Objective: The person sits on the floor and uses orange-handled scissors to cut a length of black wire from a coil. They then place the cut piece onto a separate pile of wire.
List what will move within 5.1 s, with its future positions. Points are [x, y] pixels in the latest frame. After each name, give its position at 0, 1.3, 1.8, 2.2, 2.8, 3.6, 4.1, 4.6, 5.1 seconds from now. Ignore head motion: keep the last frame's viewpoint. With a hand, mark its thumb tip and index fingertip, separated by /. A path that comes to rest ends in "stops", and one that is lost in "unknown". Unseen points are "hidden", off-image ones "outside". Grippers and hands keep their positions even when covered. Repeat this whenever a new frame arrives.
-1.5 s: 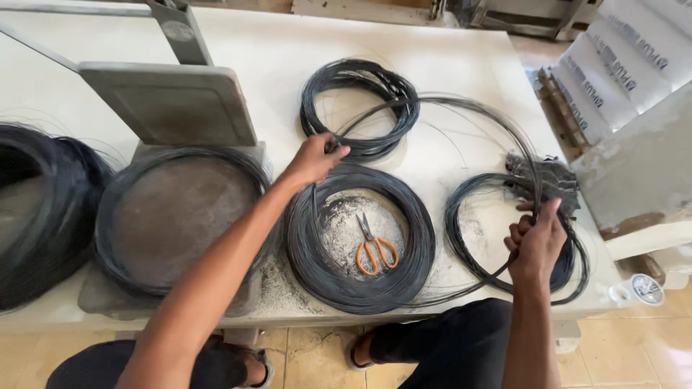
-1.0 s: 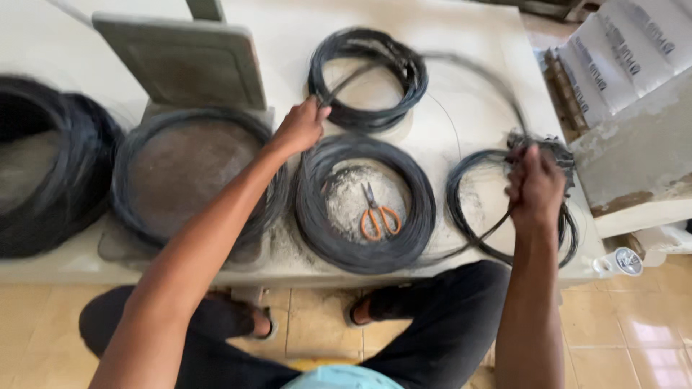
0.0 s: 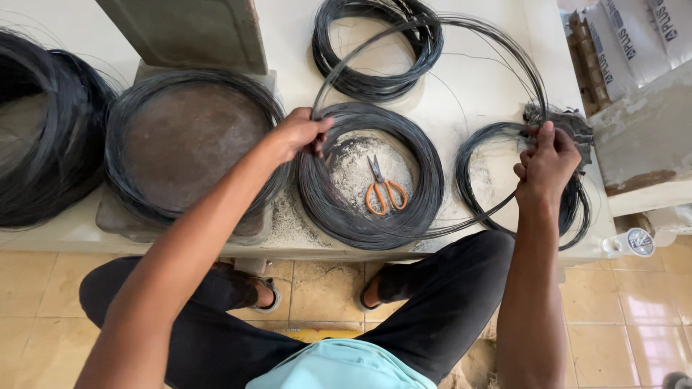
thin loop of black wire: [426, 128] [380, 173] [370, 181] [360, 186] [404, 164] [409, 129] [413, 142] [407, 169] [414, 173]
left hand: [330, 123]/[328, 127] [309, 147]/[304, 144] [301, 159]/[309, 171] [297, 166]/[306, 179] [305, 164]/[314, 178] [308, 119]/[316, 132] [323, 120]/[334, 123] [318, 147]/[328, 148] [334, 156]/[338, 157]
right hand: [548, 122]/[529, 134] [434, 198]/[451, 201] [397, 220]/[404, 226] [397, 234]/[381, 259] [493, 190]/[494, 199] [522, 136]/[507, 135] [522, 163]/[508, 161] [506, 189]/[493, 186] [515, 192]/[502, 190]

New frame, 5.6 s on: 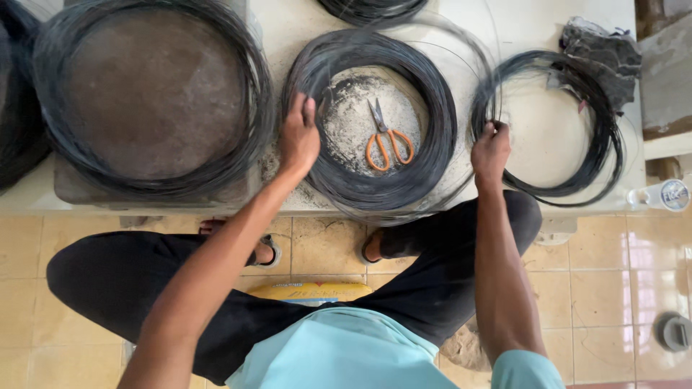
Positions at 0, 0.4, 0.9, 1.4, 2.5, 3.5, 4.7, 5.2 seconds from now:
thin loop of black wire: [400, 121] [392, 148] [392, 145] [389, 142] [402, 148] [401, 145] [414, 130] [405, 106]
orange-handled scissors: [386, 138] [382, 132] [374, 130] [385, 167] [368, 156] [365, 146] [374, 142] [374, 142]
left hand: [314, 104]/[318, 105] [333, 123]/[331, 118] [332, 120]/[333, 118] [351, 133]/[337, 120] [355, 145]/[343, 136] [365, 137]/[341, 130] [345, 98]/[331, 104] [299, 47]/[297, 58]
right hand: [490, 123]/[501, 119] [368, 151]/[398, 142] [360, 138]/[382, 145] [384, 187]/[392, 169] [357, 154]/[366, 165] [388, 146]/[393, 137] [493, 84]/[491, 87] [525, 46]/[517, 68]

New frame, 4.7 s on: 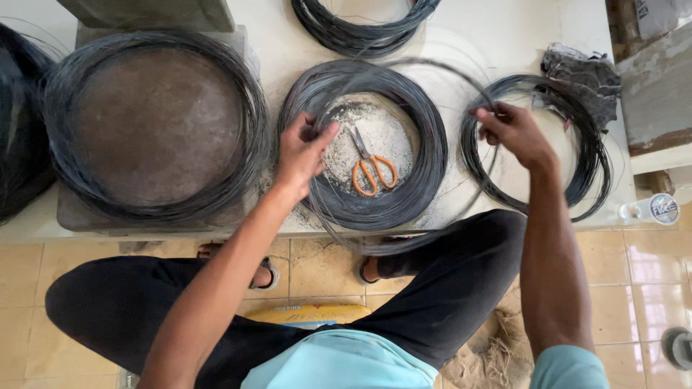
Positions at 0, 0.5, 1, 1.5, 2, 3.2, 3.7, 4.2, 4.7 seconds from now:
thin loop of black wire: [403, 155] [392, 133] [440, 134] [412, 128] [393, 163] [384, 168] [392, 169] stops
orange-handled scissors: [370, 165] [370, 165] [370, 165] [370, 165] [370, 165] [425, 252] [421, 212] [421, 217] [402, 179]
left hand: [336, 127]/[323, 132] [291, 84]/[289, 93] [327, 71]/[325, 78] [293, 70]/[289, 82] [324, 129]/[326, 130] [332, 140]/[335, 142] stops
right hand: [476, 110]/[475, 112] [500, 76]/[496, 96] [552, 61]/[538, 85] [531, 62]/[517, 89] [461, 114]/[467, 122] [417, 248]/[427, 259] [411, 209]/[419, 226] [408, 213]/[413, 236] [396, 183]/[409, 185]

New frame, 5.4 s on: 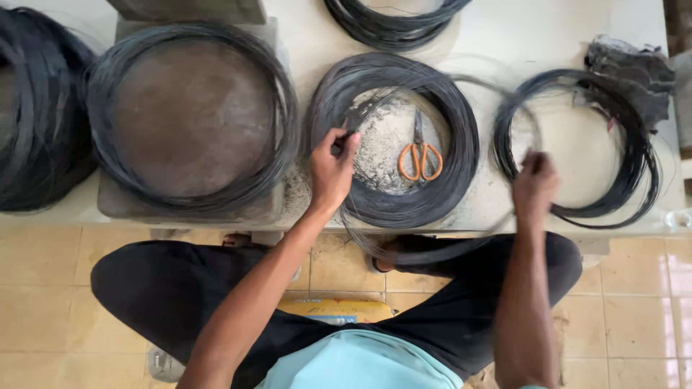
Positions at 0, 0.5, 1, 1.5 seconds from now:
thin loop of black wire: [440, 166] [381, 141] [400, 145] [393, 143]
left hand: [356, 135]/[352, 138] [266, 139]/[260, 146] [315, 154]/[306, 152] [334, 151]/[331, 151]
right hand: [531, 151]/[525, 162] [502, 82]/[483, 88] [477, 81]/[470, 89] [352, 169]/[360, 148]

